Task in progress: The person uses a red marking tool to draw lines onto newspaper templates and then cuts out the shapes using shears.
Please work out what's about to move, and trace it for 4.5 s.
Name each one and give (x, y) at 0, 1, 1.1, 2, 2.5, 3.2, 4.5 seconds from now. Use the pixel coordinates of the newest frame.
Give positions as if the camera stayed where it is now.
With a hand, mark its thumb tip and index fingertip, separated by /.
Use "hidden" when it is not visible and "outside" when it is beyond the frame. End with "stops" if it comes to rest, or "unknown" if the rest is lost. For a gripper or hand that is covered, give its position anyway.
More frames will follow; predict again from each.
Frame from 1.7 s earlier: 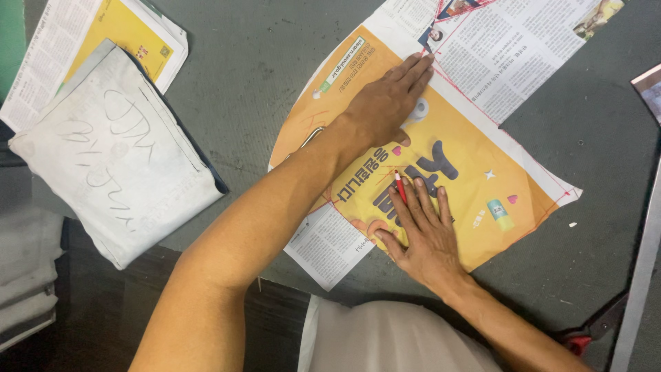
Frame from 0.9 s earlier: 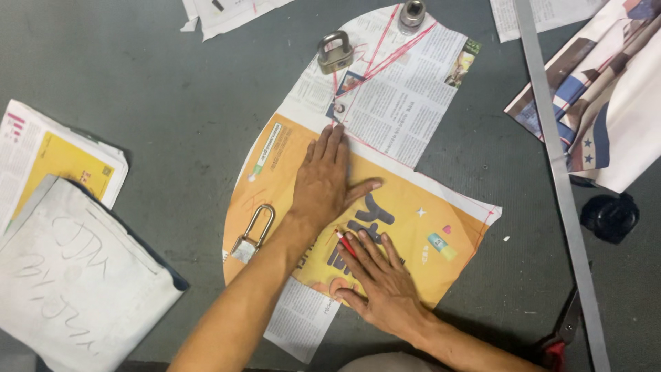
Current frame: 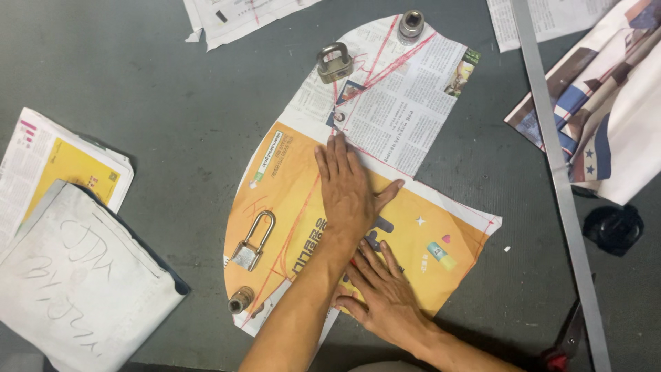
red marking pencil: hidden (345, 94) (343, 95) (338, 108) (339, 108) (344, 120) (360, 126)
left hand: (403, 184)/(346, 149) (396, 179)/(335, 138) (396, 180)/(335, 139) (395, 181)/(335, 140) (395, 181)/(336, 140) (377, 170)/(338, 143) (379, 173)/(337, 144)
right hand: (339, 302)/(346, 257) (349, 102)/(341, 88) (346, 102)/(338, 88) (345, 111)/(338, 101) (346, 113)/(339, 105) (348, 121)/(342, 113) (359, 131)/(354, 124)

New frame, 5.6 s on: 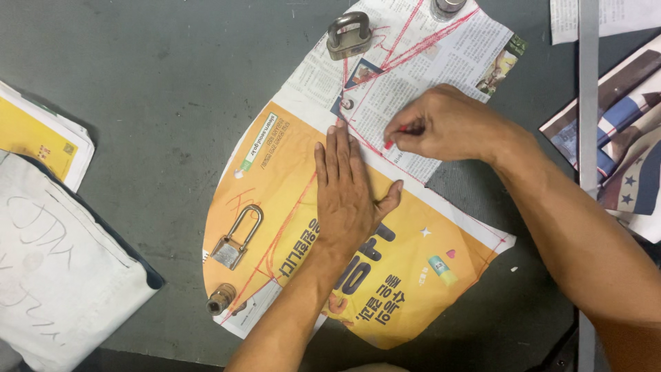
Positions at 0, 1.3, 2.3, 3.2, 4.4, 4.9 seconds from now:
red marking pencil: (397, 137) (465, 101) (367, 87) (352, 115) (350, 121) (357, 82)
wide yellow paper template with bold lettering: (398, 246) (418, 287) (407, 273) stops
left hand: (401, 183)/(351, 139) (477, 262)/(433, 207) (327, 139)/(327, 111) (313, 136)/(325, 107) (303, 135)/(329, 105) (313, 134)/(331, 104)
right hand: (397, 144)/(391, 136) (465, 113)/(458, 98) (375, 98)/(358, 80) (358, 125)/(347, 111) (356, 134)/(346, 125) (362, 90)/(356, 75)

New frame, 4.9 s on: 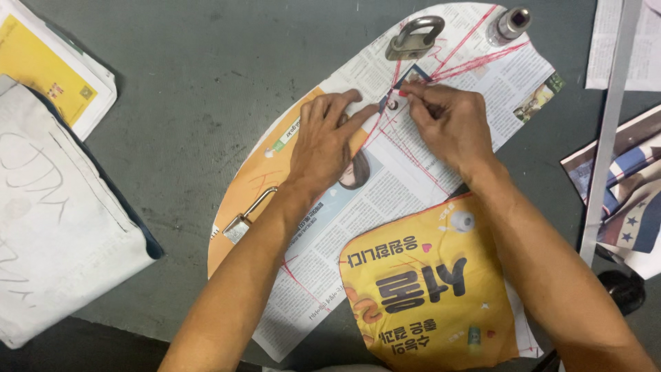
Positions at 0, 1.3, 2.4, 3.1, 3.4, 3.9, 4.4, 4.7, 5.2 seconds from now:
red marking pencil: (407, 94) (411, 88) (419, 79) (595, 112) (454, 86) (441, 18) (423, 25) stops
small triangular newspaper template with red outline: (452, 43) (452, 43) (452, 43) (452, 43) (452, 43) (482, 14) (488, 2) stops
brass padlock with yellow label: (413, 39) (413, 39) (462, 71) (522, 135) stops
left hand: (350, 136)/(378, 109) (356, 140)/(381, 107) (366, 83)/(389, 45) (383, 64)/(395, 39) (394, 76)/(397, 40) (390, 75)/(396, 42) (391, 77)/(396, 43) (390, 77)/(396, 45) (388, 77)/(393, 51)
right hand: (411, 102)/(407, 88) (414, 95)/(411, 80) (454, 95)/(463, 65) (550, 167)/(591, 127) (442, 133)/(457, 97) (435, 47)/(435, 27) (428, 36)/(422, 16) stops

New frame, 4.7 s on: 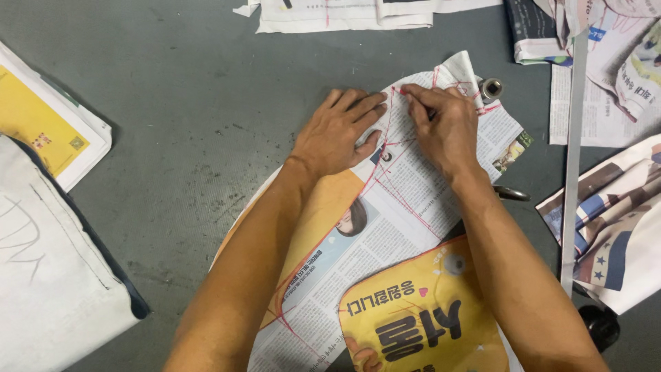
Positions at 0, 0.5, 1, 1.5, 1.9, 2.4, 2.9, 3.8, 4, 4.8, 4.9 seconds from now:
red marking pencil: (405, 92) (404, 91) (402, 106) (401, 120) (400, 135) (399, 142) (451, 276) (391, 156) (396, 164) stops
small triangular newspaper template with red outline: (458, 79) (456, 78) (453, 80) (449, 88) (447, 90) (448, 92) (422, 100) stops
right hand: (411, 100)/(406, 87) (409, 99)/(404, 88) (407, 115)/(404, 103) (406, 125)/(403, 114) (405, 140)/(401, 129) (405, 147)/(400, 136) (456, 284)/(442, 263) (395, 167)/(387, 151) (397, 175)/(387, 159) (399, 168)/(387, 159) (399, 165)/(388, 156)

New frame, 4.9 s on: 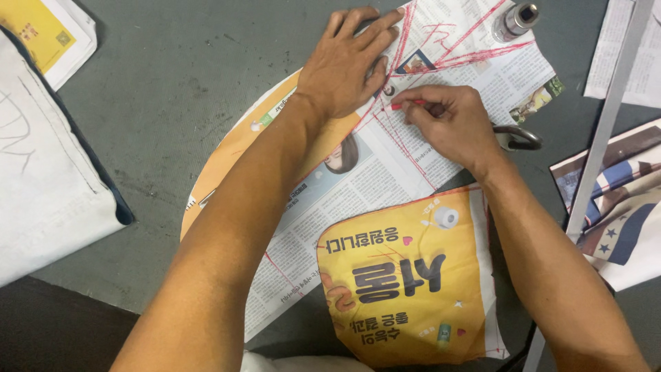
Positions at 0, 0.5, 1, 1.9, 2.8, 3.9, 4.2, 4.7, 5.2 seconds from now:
red marking pencil: (405, 104) (405, 100) (409, 114) hidden hidden hidden hidden (592, 181) (636, 360)
brass padlock with yellow label: (514, 136) (514, 136) (514, 136) (514, 136) (514, 136) (487, 146) (490, 158) (523, 182) (531, 173)
silver long-shackle padlock: (207, 197) (207, 197) (207, 197) (207, 197) (207, 197) (226, 198) (225, 202) (327, 235) (528, 265)
metal wrench socket: hidden hidden hidden hidden (167, 265) hidden hidden (299, 247) (418, 285)
left hand: (380, 65)/(390, 34) (382, 63)/(391, 32) (381, 62)/(390, 32) (371, 104)/(385, 64) (182, 321)/(184, 305) (233, 232)/(199, 195) (227, 233)/(205, 201) (321, 278)/(300, 244) (527, 309)/(518, 275)
right hand: (406, 110)/(395, 98) (405, 107)/(397, 96) (409, 120)/(402, 115) (396, 275)/(387, 245) (379, 282)/(376, 245) (465, 157)/(504, 124) (476, 171)/(495, 155) (528, 196)/(568, 173) (569, 359)/(611, 344)

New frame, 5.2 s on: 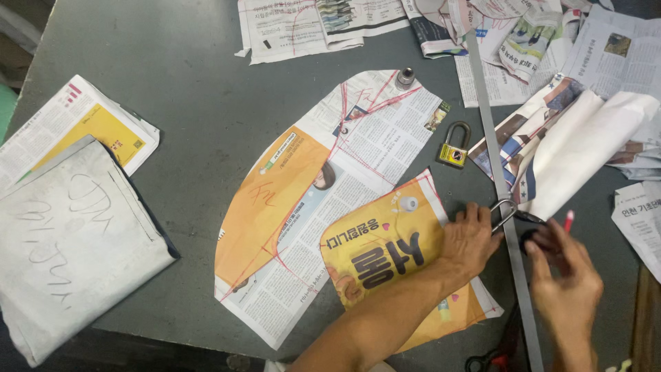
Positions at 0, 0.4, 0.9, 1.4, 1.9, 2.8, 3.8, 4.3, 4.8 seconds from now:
red marking pencil: (568, 223) (508, 279) (438, 245) (468, 235) (417, 64) (447, 191) (206, 181) (364, 218) (308, 223)
wide yellow paper template with bold lettering: (405, 260) (417, 267) (415, 277) (312, 243) (312, 248) (251, 197) (257, 194) (191, 90) (163, 86)
long curved orange paper template: (271, 196) (271, 196) (271, 196) (271, 196) (288, 162) (197, 147) (205, 124) (107, 66) (94, 81)
small triangular newspaper template with red outline: (370, 92) (370, 92) (370, 92) (370, 92) (370, 92) (370, 92) (196, 166) (138, 82) (119, 78)
metal wrench socket: (405, 79) (405, 79) (405, 79) (405, 79) (400, 82) (446, 226) (435, 205) stops
metal wrench socket: (411, 247) (485, 254) stops
left hand: (502, 240)/(483, 218) (372, 258)/(364, 232) (343, 260)/(337, 236) (244, 208)/(231, 192) (271, 205)/(251, 185) (176, 172)/(174, 169) (180, 173)/(181, 165) (119, 88)/(92, 61) (266, 262)/(275, 233)
right hand: (531, 248)/(549, 222) (492, 298)/(497, 282) (429, 265)/(426, 248) (465, 250)/(460, 234) (394, 100)/(412, 64) (420, 217)/(437, 192) (208, 202)/(198, 181) (355, 235)/(359, 222) (307, 236)/(312, 218)

